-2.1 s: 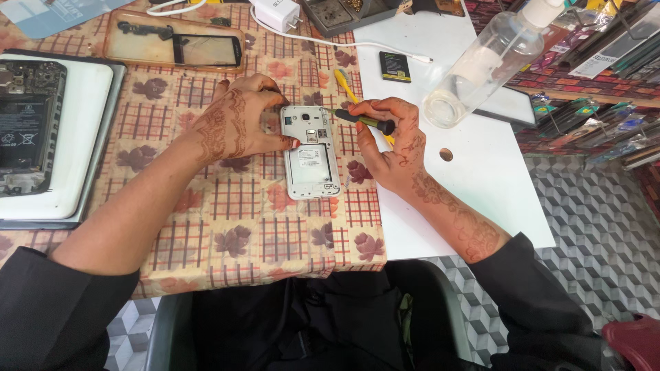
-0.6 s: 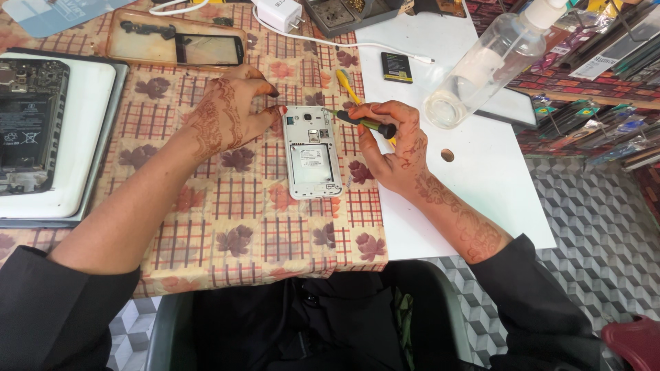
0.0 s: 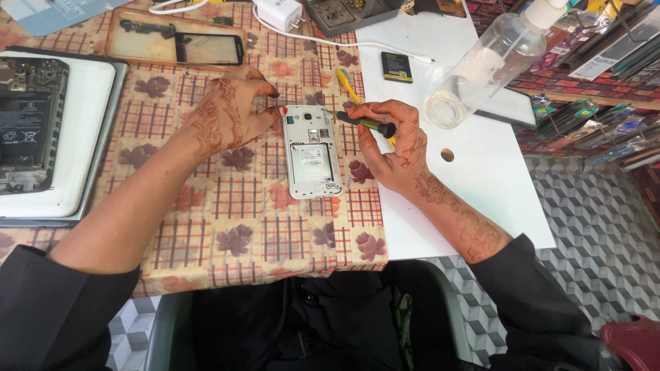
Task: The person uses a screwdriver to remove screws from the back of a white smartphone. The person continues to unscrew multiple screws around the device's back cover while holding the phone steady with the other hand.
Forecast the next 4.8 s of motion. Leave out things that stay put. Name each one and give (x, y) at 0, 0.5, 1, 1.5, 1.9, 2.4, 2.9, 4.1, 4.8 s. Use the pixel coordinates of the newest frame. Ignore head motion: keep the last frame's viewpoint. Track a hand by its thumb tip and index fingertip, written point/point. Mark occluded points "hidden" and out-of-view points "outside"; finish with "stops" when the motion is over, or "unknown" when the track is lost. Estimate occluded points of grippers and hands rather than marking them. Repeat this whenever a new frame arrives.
black and green screwdriver: (364, 122) (361, 112) (333, 74) (344, 57) (346, 60) (346, 60) (339, 67) stops
left hand: (276, 117)/(267, 90) (275, 117)/(269, 93) (277, 113)/(268, 97) (276, 114)/(267, 94) (277, 116)/(268, 92) (278, 115)/(268, 94) (278, 115)/(268, 93) (293, 144)/(285, 103) (293, 147)/(291, 109)
right hand: (364, 128)/(379, 109) (362, 117)/(371, 98) (333, 85)/(344, 52) (337, 73)/(369, 19) (336, 76)/(370, 26) (338, 78)/(366, 27) (331, 88)/(360, 44) (333, 75)/(358, 36) (329, 74)/(358, 30)

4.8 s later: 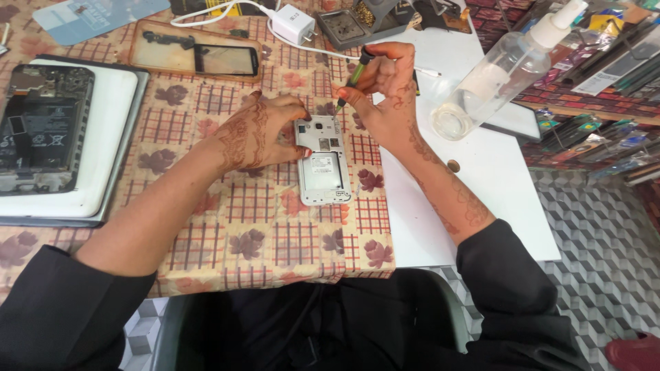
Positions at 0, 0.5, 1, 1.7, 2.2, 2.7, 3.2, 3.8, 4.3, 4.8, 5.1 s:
black and green screwdriver: (353, 80) (355, 81) (353, 84) (349, 81) (337, 99) (337, 103) (362, 93) stops
left hand: (305, 157)/(304, 120) (305, 156)/(303, 120) (307, 155)/(306, 122) (254, 103)/(260, 95) (261, 135)/(271, 128) (268, 141)/(272, 127) (270, 140)/(281, 124) (298, 157)/(302, 128) (303, 163)/(306, 131) (298, 146)/(320, 138) (289, 144)/(316, 137)
right hand: (343, 88)/(372, 47) (348, 92)/(379, 57) (340, 93)/(371, 57) (345, 91)/(367, 51) (332, 106)/(371, 81) (328, 114)/(365, 88) (355, 98)/(393, 69) stops

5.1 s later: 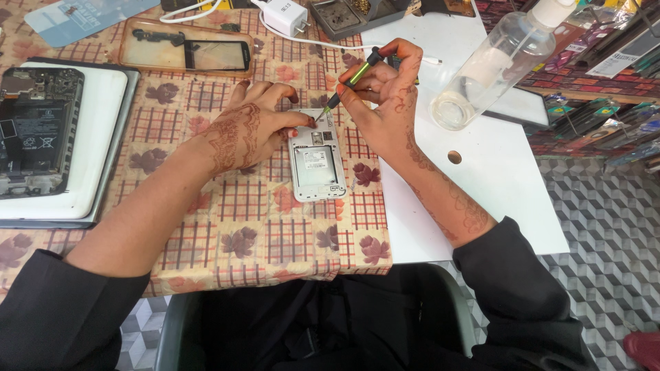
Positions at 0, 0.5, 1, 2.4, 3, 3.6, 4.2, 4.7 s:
black and green screwdriver: (350, 82) (351, 82) (349, 82) (333, 92) (330, 91) (320, 87) (327, 87) (331, 89)
left hand: (283, 136)/(309, 128) (277, 136)/(303, 128) (277, 135)/(305, 122) (274, 125)/(287, 110) (259, 135)/(270, 125) stops
right hand: (345, 89)/(380, 55) (346, 88)/(382, 55) (345, 89)/(380, 53) (324, 112)/(357, 74) (317, 107)/(345, 68) (324, 98)/(337, 69) (328, 87)/(353, 70) (330, 88)/(358, 71)

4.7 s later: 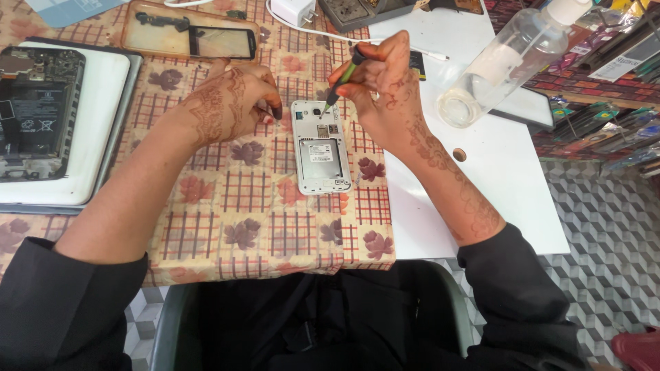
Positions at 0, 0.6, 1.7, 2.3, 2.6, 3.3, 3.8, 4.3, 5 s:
black and green screwdriver: (342, 80) (346, 80) (343, 96) (344, 106) stops
left hand: (264, 123)/(274, 115) (239, 108)/(261, 97) (247, 107)/(266, 98) (255, 111)/(270, 101) (253, 111)/(271, 101) (265, 116)/(277, 104) (293, 137)/(295, 120) (285, 129)/(293, 117) (290, 137)/(294, 118)
right hand: (342, 80)/(371, 64) (338, 83)/(367, 52) (344, 95)/(359, 79) (351, 104)/(361, 85) (350, 104)/(360, 85) (350, 105)/(359, 88) (352, 105)/(362, 87) (348, 108)/(357, 90) (348, 108)/(357, 90)

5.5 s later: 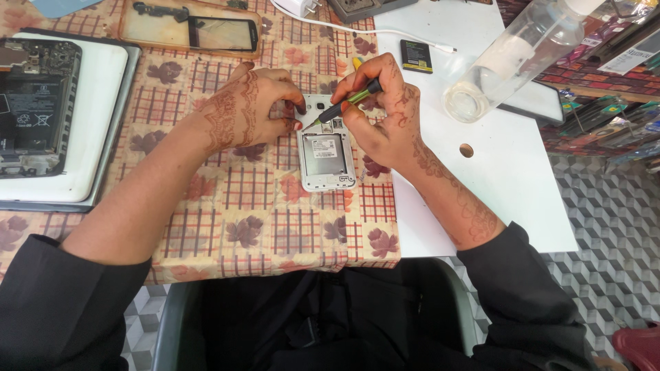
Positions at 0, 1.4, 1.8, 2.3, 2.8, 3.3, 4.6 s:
black and green screwdriver: (346, 103) (313, 92) (306, 102) (309, 89) (319, 80) (311, 83) (312, 87)
left hand: (294, 132)/(296, 114) (288, 133)/(298, 109) (289, 128)/(300, 102) (292, 131)/(296, 106) (253, 93)/(264, 81) (264, 102)/(269, 93) (255, 106)/(265, 97)
right hand: (353, 103)/(360, 84) (296, 124)/(322, 62) (292, 139)/(318, 81) (311, 112)/(322, 63) (305, 109)/(334, 44) (313, 111)/(328, 57) (303, 110)/(324, 57)

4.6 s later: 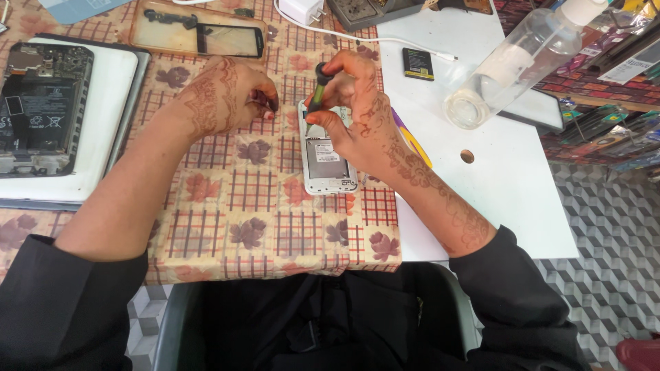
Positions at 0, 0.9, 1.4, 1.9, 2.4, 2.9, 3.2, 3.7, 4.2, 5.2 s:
black and green screwdriver: (318, 94) (312, 108) (316, 106) (315, 106) (335, 97) (343, 123) (335, 129) (336, 128) (334, 128) (340, 136)
left hand: (261, 111)/(271, 102) (253, 116)/(265, 99) (251, 115)/(265, 101) (250, 115)/(263, 103) (252, 112)/(265, 101) (279, 117)/(282, 106) (281, 119)/(280, 105) (297, 172)/(292, 156) (307, 191)/(285, 170) (305, 180)/(281, 164)
right hand: (308, 115)/(329, 65) (309, 110)/(341, 90) (314, 107)/(346, 87) (310, 109)/(342, 87) (330, 92)/(367, 70) (339, 108)/(361, 79) (332, 112)/(353, 84) (329, 114)/(351, 84) (330, 114)/(349, 83) (336, 121)/(359, 94)

